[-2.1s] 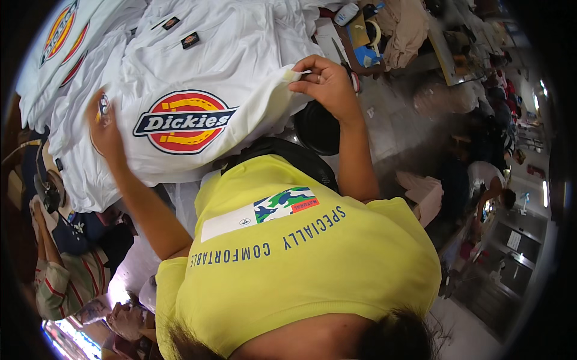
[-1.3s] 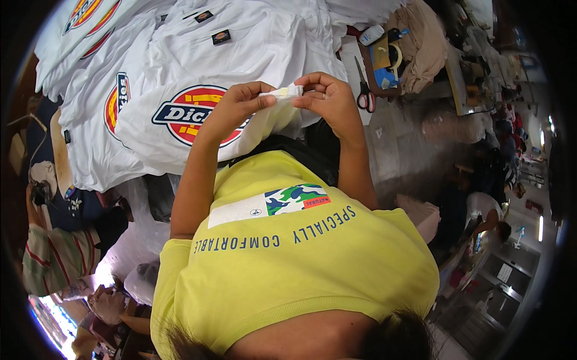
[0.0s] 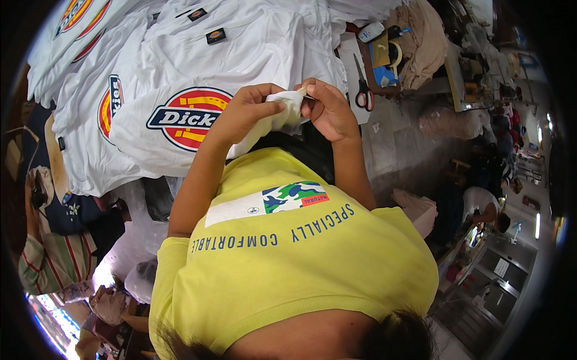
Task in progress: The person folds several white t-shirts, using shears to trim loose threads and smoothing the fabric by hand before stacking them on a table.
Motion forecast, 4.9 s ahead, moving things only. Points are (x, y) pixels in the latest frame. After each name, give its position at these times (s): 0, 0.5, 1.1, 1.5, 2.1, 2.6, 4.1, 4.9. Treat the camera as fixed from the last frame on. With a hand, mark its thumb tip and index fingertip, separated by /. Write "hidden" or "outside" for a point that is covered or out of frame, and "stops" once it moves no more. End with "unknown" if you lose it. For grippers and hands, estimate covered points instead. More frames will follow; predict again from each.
small piece of masking tape: (300, 93) (289, 109) (338, 91) (386, 86) (385, 89) hidden hidden hidden
left hand: (283, 108)/(289, 100) (268, 122)/(271, 120) (265, 121)/(264, 123) (256, 118)/(254, 122) (246, 116)/(243, 118) (246, 101)/(234, 105) (255, 78)/(262, 80) (255, 83)/(256, 79)
right hand: (311, 86)/(304, 89) (305, 111)/(306, 107) (350, 93)/(343, 88) (391, 92)/(389, 87) (393, 87)/(392, 84) (395, 88)/(394, 86) (305, 87)/(299, 91) (300, 95)/(300, 89)

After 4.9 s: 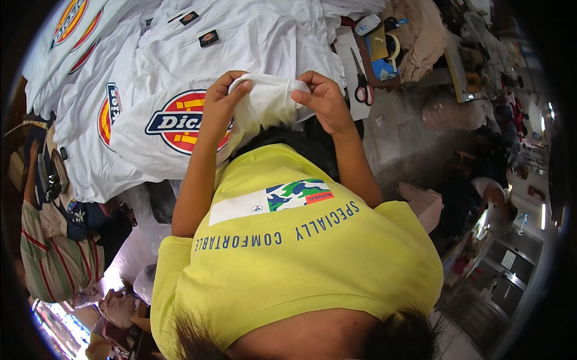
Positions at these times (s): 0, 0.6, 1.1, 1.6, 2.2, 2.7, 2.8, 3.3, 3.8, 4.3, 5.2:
white Dickies tank top: (197, 94) (199, 95) (200, 94) (226, 99) (235, 177) (228, 92) (229, 92) (232, 94) (228, 98) (231, 103) (239, 93)
left hand: (250, 83)/(250, 79) (274, 99)/(274, 92) (267, 112)/(268, 105) (135, 105)/(131, 102) (104, 197)/(104, 181) (126, 58)/(139, 57) (126, 60)/(142, 58) (122, 63)/(143, 57) (154, 165)/(150, 151) (174, 171)/(162, 159) (202, 44)/(195, 34)
right hand: (295, 94)/(296, 87) (289, 102)/(294, 95) (298, 109)/(301, 104) (325, 53)/(317, 54) (427, 99)/(425, 89) outside outside outside (319, 79)/(318, 62) (324, 103)/(322, 81) (346, 88)/(346, 86)

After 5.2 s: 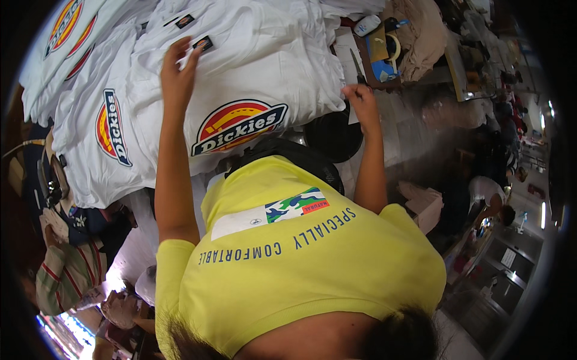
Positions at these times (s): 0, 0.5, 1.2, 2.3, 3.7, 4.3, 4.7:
white Dickies tank top: (236, 97) (260, 93) (256, 81) (236, 90) (208, 105) (207, 110) (202, 108)
left hand: (198, 49)/(190, 39) outside (149, 46)/(184, 23) (244, 20)/(242, 26) (223, 182)/(223, 173) (201, 186)/(195, 185) (161, 177)/(153, 173)
right hand: (344, 91)/(345, 89) (339, 113)/(343, 110) (338, 125)/(339, 122) (347, 97)/(354, 92) outside/(219, 6) outside outside

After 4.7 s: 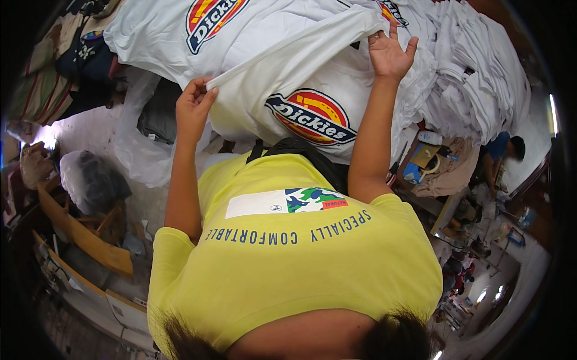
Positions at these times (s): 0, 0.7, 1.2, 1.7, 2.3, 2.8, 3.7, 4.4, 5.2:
white Dickies tank top: (311, 83) (310, 87) (323, 96) (339, 118) (432, 150) (488, 28) outside outside (390, 7)
left hand: (216, 91)/(212, 80) (225, 90)/(214, 72) (223, 92)/(226, 80) (153, 50)/(149, 19) unknown
right hand: (419, 42)/(392, 18) (397, 58)/(387, 43) (377, 169)/(381, 168) (433, 196)/(438, 187) (502, 221)/(524, 206) unknown

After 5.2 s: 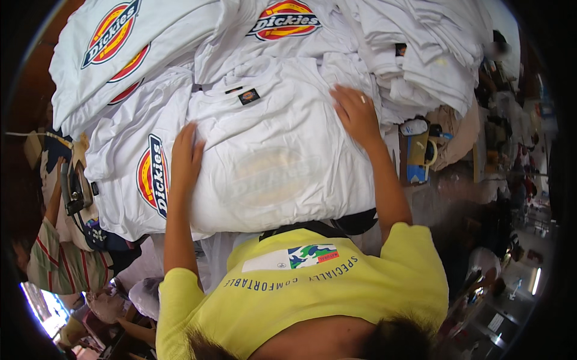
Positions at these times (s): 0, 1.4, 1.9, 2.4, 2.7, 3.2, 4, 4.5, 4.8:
white inside-out Dickies t-shirt: (278, 153) (303, 239) (266, 170) (272, 154) (263, 154) (261, 137) (266, 142) (254, 144) (239, 154)
left hand: (202, 140)/(198, 123) (138, 272)/(136, 273) (147, 153)/(127, 141) (174, 224)/(173, 222) (162, 235)/(159, 229) (159, 219)/(163, 209) (186, 221)/(180, 217) (179, 239)/(173, 237) (247, 235)/(240, 223)
right hand: (337, 105)/(336, 92) (493, 222)/(493, 205) (399, 124)/(405, 112) (369, 202)/(376, 188) (374, 193)/(375, 186) (377, 161)/(378, 158) (365, 167)/(367, 162) (337, 173)/(342, 164) (367, 87)/(366, 78)

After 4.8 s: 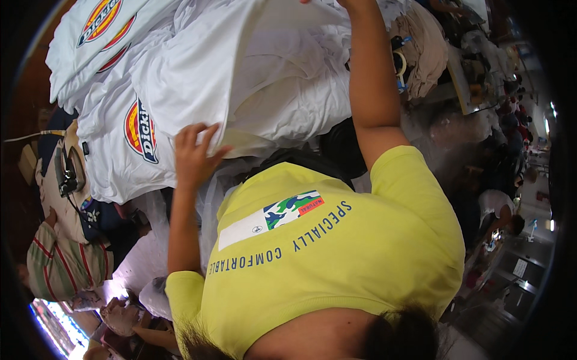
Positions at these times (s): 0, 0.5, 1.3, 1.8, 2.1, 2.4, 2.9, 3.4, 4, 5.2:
white inside-out Dickies t-shirt: (212, 72) (235, 53) (243, 65) (202, 82) (203, 84) (205, 87) (192, 87) (184, 87) (199, 92) (196, 90)
red and black handled shears: (364, 97) (364, 97) (364, 97) (364, 97) (370, 95) (374, 94) (273, 123) (226, 155) (289, 144) (280, 141)
left hand: (226, 145)/(215, 124) (243, 126)/(229, 100) (290, 114)/(271, 95) (240, 131)/(239, 128) (240, 123)/(240, 128) (241, 121)/(241, 129) (247, 129)/(247, 129) (250, 134)/(250, 128) (257, 135)/(233, 112) (248, 129)/(219, 108)
right hand: outside outside outside (345, 67)/(343, 61) (374, 103)/(379, 96) (375, 100)/(381, 91) (270, 121)/(268, 96) (247, 133)/(229, 117) (296, 158)/(298, 129) (289, 154)/(290, 126)

